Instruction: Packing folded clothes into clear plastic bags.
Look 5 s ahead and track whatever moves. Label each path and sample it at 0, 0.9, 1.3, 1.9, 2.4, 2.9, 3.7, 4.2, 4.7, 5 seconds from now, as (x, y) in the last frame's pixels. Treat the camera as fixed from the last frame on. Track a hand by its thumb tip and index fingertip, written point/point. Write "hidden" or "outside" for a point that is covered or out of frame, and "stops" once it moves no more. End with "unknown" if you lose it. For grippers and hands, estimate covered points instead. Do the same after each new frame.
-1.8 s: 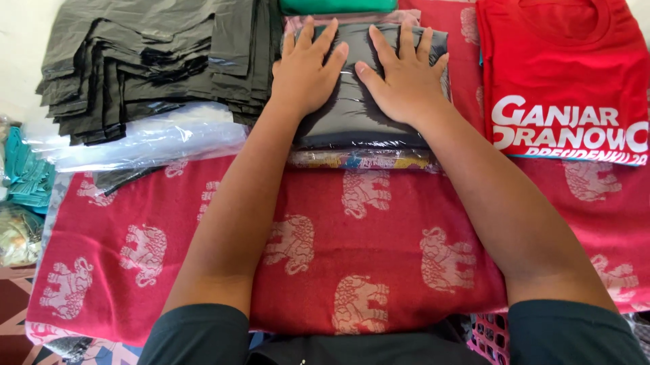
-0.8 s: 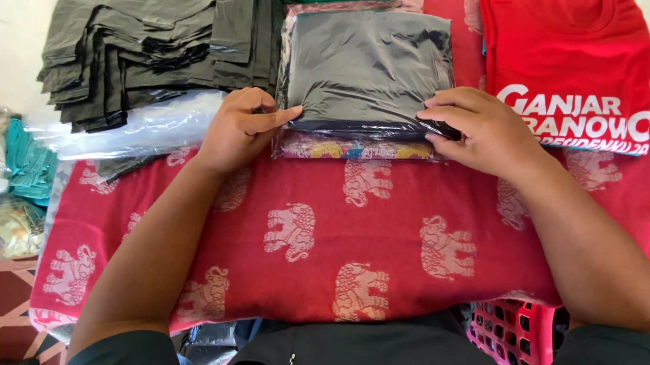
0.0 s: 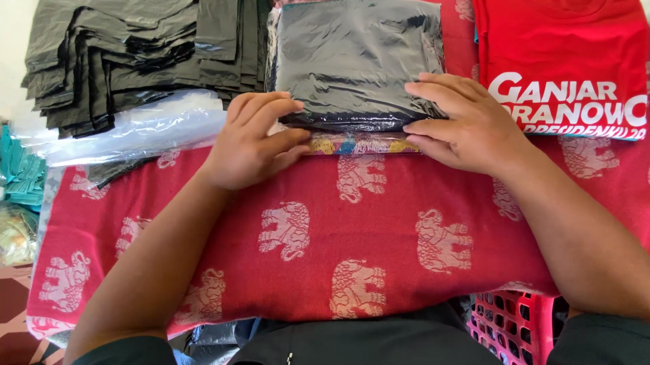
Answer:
left hand: (310, 142)/(304, 130) (302, 109)/(298, 114) (294, 113)/(291, 117) (269, 125)/(267, 120) (262, 119)/(252, 117) (289, 137)/(273, 94) (323, 116)/(322, 110) (331, 121)/(323, 108) (333, 120)/(330, 115) (329, 118)/(328, 118)
right hand: (409, 133)/(415, 127) (382, 138)/(395, 128) (398, 120)/(407, 121) (423, 133)/(434, 130) (438, 121)/(465, 116) (441, 122)/(464, 121) (446, 109)/(454, 109) (388, 126)/(389, 112) (394, 117)/(391, 114) (399, 115)/(398, 116)

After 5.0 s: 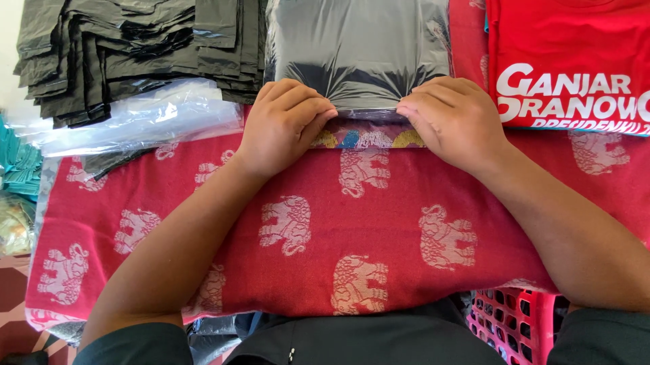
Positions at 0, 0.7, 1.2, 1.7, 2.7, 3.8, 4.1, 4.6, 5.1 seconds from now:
left hand: (332, 109)/(331, 108) (327, 127)/(328, 96) (321, 126)/(315, 124) (313, 107)/(305, 116) (309, 102)/(299, 102) (283, 92)/(280, 92) (281, 90)/(279, 93) (277, 83)/(279, 87) (257, 81)/(259, 61)
right hand: (404, 105)/(403, 107) (400, 123)/(402, 97) (402, 119)/(414, 126) (407, 122)/(414, 127) (424, 107)/(426, 107) (436, 120)/(443, 111) (442, 97)/(448, 98) (436, 104)/(439, 105) (433, 105)/(443, 106)

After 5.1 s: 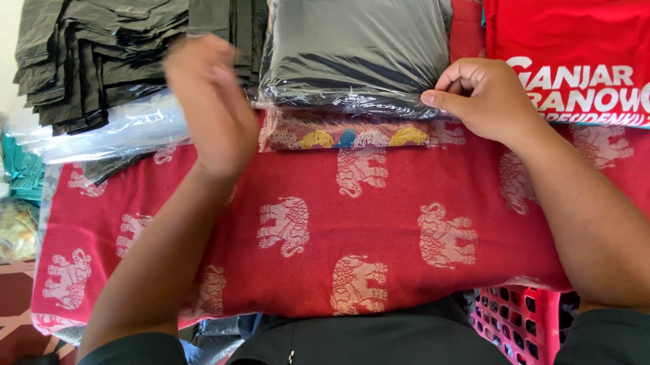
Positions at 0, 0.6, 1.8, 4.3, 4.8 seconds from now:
left hand: (245, 80)/(246, 60) (351, 132)/(343, 90) (341, 132)/(364, 92) (404, 172)/(390, 98) (405, 170)/(384, 92)

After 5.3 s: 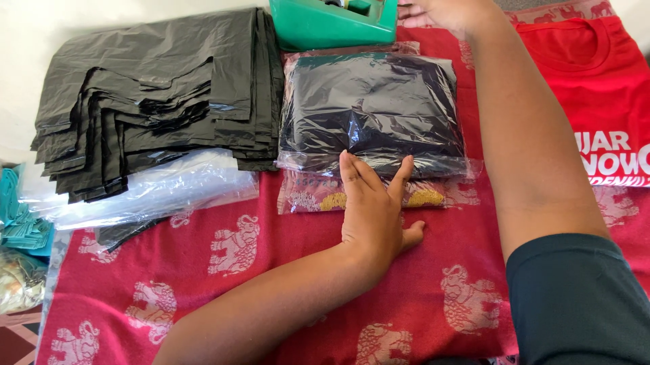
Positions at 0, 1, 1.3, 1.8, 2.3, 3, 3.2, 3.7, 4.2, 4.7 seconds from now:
left hand: (422, 225)/(402, 152) (425, 222)/(403, 148) (428, 223)/(404, 149) (430, 225)/(402, 150) (431, 225)/(401, 153) (430, 228)/(405, 150) (430, 228)/(403, 153) (409, 227)/(388, 140) (292, 175)/(319, 156) (291, 151)/(302, 141)
right hand: outside (444, 3)/(455, 36) (417, 94)/(397, 29) (392, 152)/(356, 83) (386, 154)/(362, 90) (378, 152)/(410, 93) (398, 155)/(428, 78) (419, 141)/(441, 92) (448, 168)/(433, 156) (448, 159)/(439, 134)

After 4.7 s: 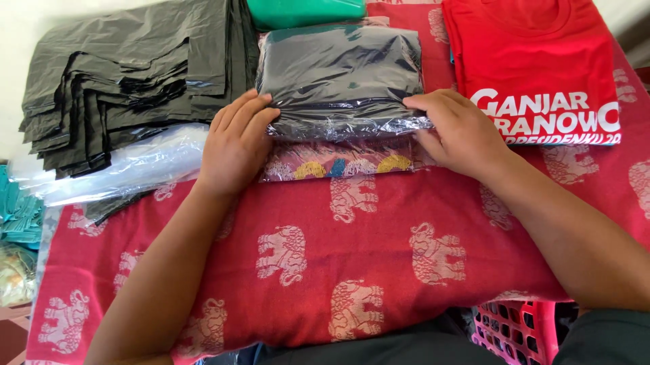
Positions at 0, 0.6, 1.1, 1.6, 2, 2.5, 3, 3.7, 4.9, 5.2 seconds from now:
dark folded garment in a clear plastic bag: (342, 81) (353, 97) (369, 149) (383, 172) (383, 235) (393, 229) (382, 191) (331, 82) (331, 91) (331, 91)
left hand: (266, 120)/(278, 110) (207, 56)/(212, 37) (232, 112)/(241, 104) (332, 184)/(322, 138) (335, 236)/(340, 226) (342, 227)/(349, 226) (326, 194)/(334, 190) (305, 106)/(243, 77) (319, 46)/(307, 21) (319, 49)/(308, 24)
right hand: (420, 125)/(409, 100) outside (443, 45)/(451, 9) (445, 73)/(456, 23) (436, 144)/(432, 130) (456, 222)/(458, 212) (441, 188)/(448, 141) (386, 89)/(402, 49) (328, 47)/(328, 18) (328, 51)/(328, 21)

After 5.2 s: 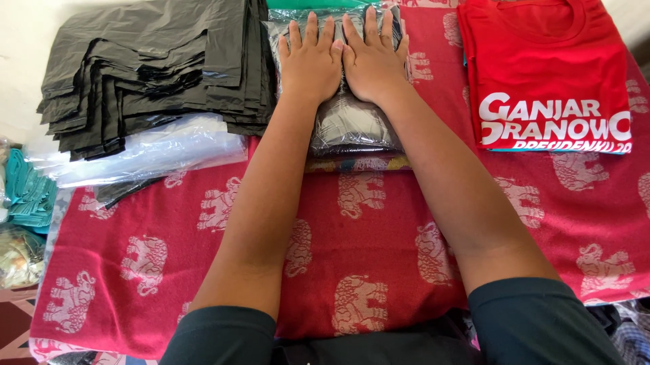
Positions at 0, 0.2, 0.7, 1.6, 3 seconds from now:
left hand: (337, 45)/(328, 19) (338, 45)/(328, 20) (338, 44)/(327, 20) (344, 117)/(318, 77) (346, 142)/(329, 102)
right hand: (347, 47)/(349, 17) (347, 47)/(349, 18) (347, 47)/(348, 20) (349, 115)/(362, 75) (326, 152)/(327, 116)

